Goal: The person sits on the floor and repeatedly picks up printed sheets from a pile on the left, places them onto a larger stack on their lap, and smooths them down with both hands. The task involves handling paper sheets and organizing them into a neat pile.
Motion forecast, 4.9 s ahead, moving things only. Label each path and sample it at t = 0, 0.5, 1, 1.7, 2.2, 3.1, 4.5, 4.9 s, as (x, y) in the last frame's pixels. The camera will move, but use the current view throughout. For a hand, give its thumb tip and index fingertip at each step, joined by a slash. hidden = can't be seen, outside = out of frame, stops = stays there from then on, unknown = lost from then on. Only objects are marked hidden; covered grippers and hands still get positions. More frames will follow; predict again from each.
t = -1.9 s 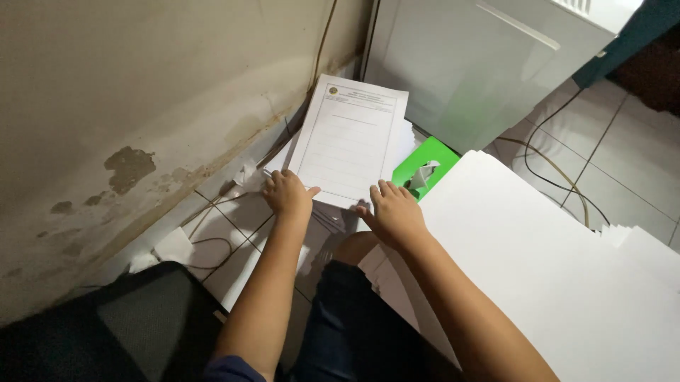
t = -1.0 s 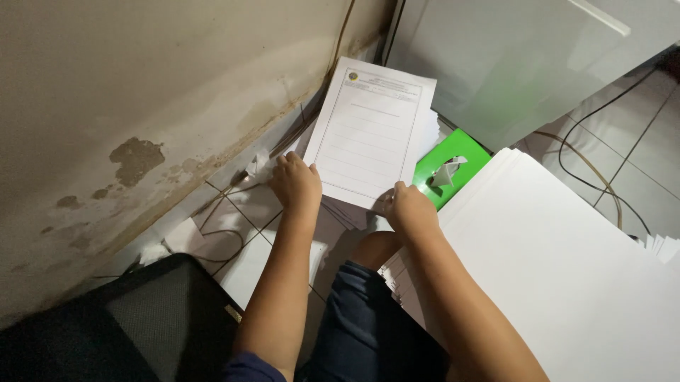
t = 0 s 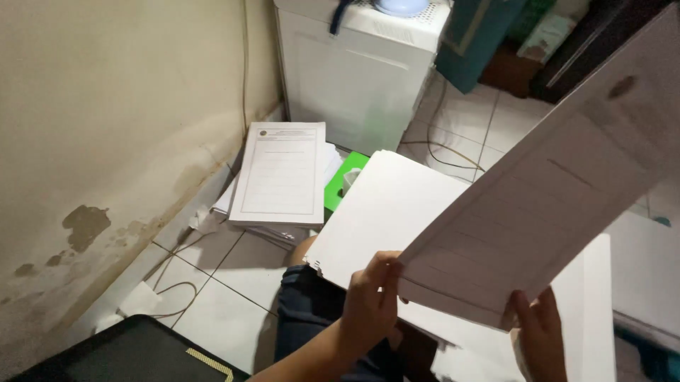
white folder with printed cover: (531, 191) (541, 298) (538, 292) (531, 289) (530, 292) (477, 260) (469, 263) (469, 262)
left hand: (395, 265)/(403, 263) (457, 271)/(465, 254) (466, 298)/(473, 262) (461, 300)/(471, 263) (460, 302)/(468, 264) (379, 188)/(387, 173) (488, 253)/(486, 226) (491, 249)/(485, 223)
right hand: (511, 292)/(514, 276) (586, 369)/(607, 342) (580, 358)/(602, 337) (579, 354)/(601, 341) (573, 343)/(593, 332) (440, 299)/(455, 270) (565, 259)/(583, 247) (570, 254)/(585, 241)

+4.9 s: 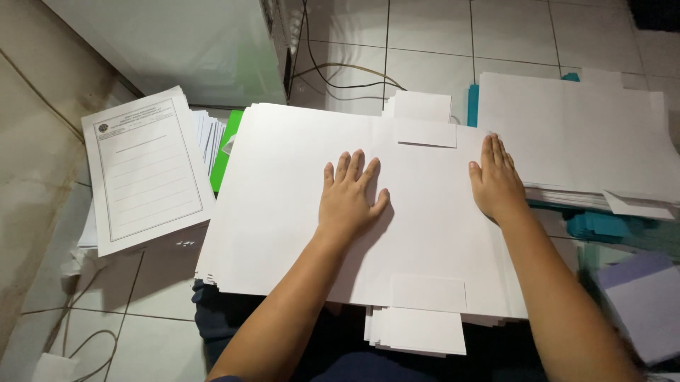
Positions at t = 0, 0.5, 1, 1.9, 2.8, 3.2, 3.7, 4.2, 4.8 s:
white folder with printed cover: (374, 209) (367, 216) (391, 178) (376, 209) (377, 209) (376, 209) (376, 212) (378, 209) (387, 208)
left hand: (385, 193)/(376, 161) (382, 198)/(374, 168) (388, 187)/(379, 158) (367, 185)/(365, 159) (370, 186)/(365, 157) (372, 185)/(366, 155) (460, 149)/(459, 119) (399, 167)/(391, 135) (144, 226)/(125, 225)
right hand: (471, 164)/(486, 142) (450, 285)/(451, 268) unknown

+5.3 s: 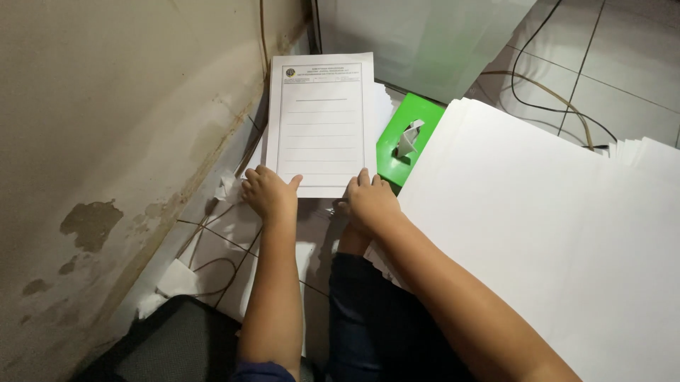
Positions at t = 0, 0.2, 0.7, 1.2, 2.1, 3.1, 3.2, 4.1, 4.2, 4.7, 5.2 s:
white folder with printed cover: (321, 125) (321, 124) (320, 109) outside (658, 305) (660, 299) (678, 297) (563, 258) (556, 254) (543, 253) (535, 249)
left hand: (297, 178)/(263, 175) (285, 172)/(260, 170) (263, 181)/(268, 181) (560, 302)/(550, 309) (588, 312)/(597, 260) (575, 299)/(590, 255) (573, 290)/(590, 255) (596, 233)/(601, 203) (593, 236)/(603, 208) (589, 240)/(599, 212) (609, 252)/(609, 218)
right hand: (347, 204)/(355, 180) (349, 197)/(358, 185) (349, 175)/(365, 155) outside outside outside outside (541, 315)/(556, 279) (548, 315)/(558, 282) (664, 341)/outside outside

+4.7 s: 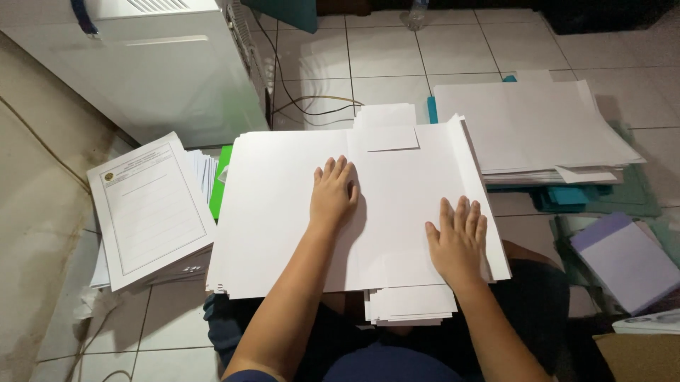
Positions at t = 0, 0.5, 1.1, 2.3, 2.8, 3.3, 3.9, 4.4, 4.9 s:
white folder with printed cover: (351, 210) (348, 203) (344, 211) (337, 208) (336, 195) (344, 197) (351, 214) (363, 202) (344, 212)
left hand: (355, 186)/(352, 165) (362, 187)/(356, 166) (362, 184)/(356, 167) (358, 184)/(354, 164) (353, 181)/(351, 163) (353, 179)/(348, 159) (363, 193)/(357, 170) (358, 146)/(347, 127) (364, 225)/(355, 192)
right hand: (428, 226)/(443, 201) (430, 160)/(439, 141) (451, 228)/(447, 204) (382, 204)/(417, 178) (369, 141)/(397, 126) (375, 143)/(396, 124) (425, 235)/(457, 212) (430, 233)/(460, 205) (429, 237)/(452, 206)

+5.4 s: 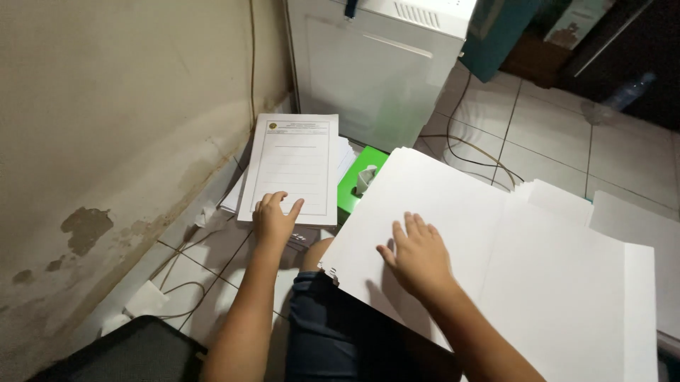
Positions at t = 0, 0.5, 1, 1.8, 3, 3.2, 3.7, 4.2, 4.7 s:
white folder with printed cover: (292, 168) (295, 164) (294, 160) (571, 292) (558, 303) (569, 303) (493, 280) (492, 275) (483, 275)
left hand: (306, 203)/(291, 198) (282, 205)/(241, 195) (248, 190)/(246, 189) (484, 306)/(485, 305) (486, 332)/(492, 290) (479, 317)/(491, 292) (426, 242)/(433, 224) (513, 238)/(522, 214) (518, 251)/(520, 228)
right hand: (384, 248)/(401, 225) (319, 220)/(324, 199) (313, 206)/(329, 199) outside/(660, 359) (620, 371)/(636, 357) (658, 356)/(632, 332) (462, 323)/(480, 286) (467, 313)/(482, 284) (547, 329)/(579, 316)

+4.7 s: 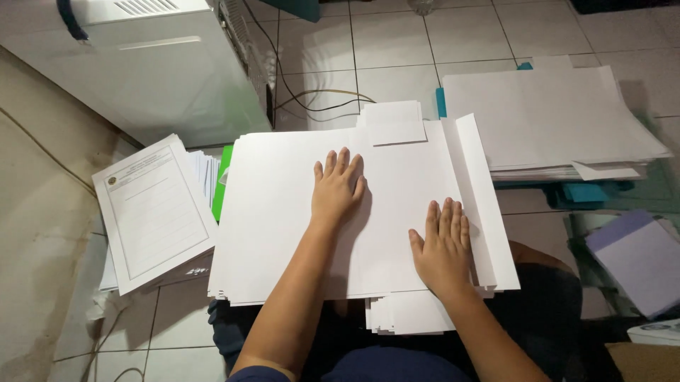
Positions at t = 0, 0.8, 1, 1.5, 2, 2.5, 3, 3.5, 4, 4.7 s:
right hand: (411, 233)/(433, 206) (443, 230)/(463, 204) (444, 230)/(464, 203) (443, 231)/(465, 204) (443, 231)/(466, 204) (442, 232)/(465, 206) (442, 234)/(472, 209) (430, 158)/(454, 134) (437, 194)/(460, 167) (433, 187)/(450, 160)

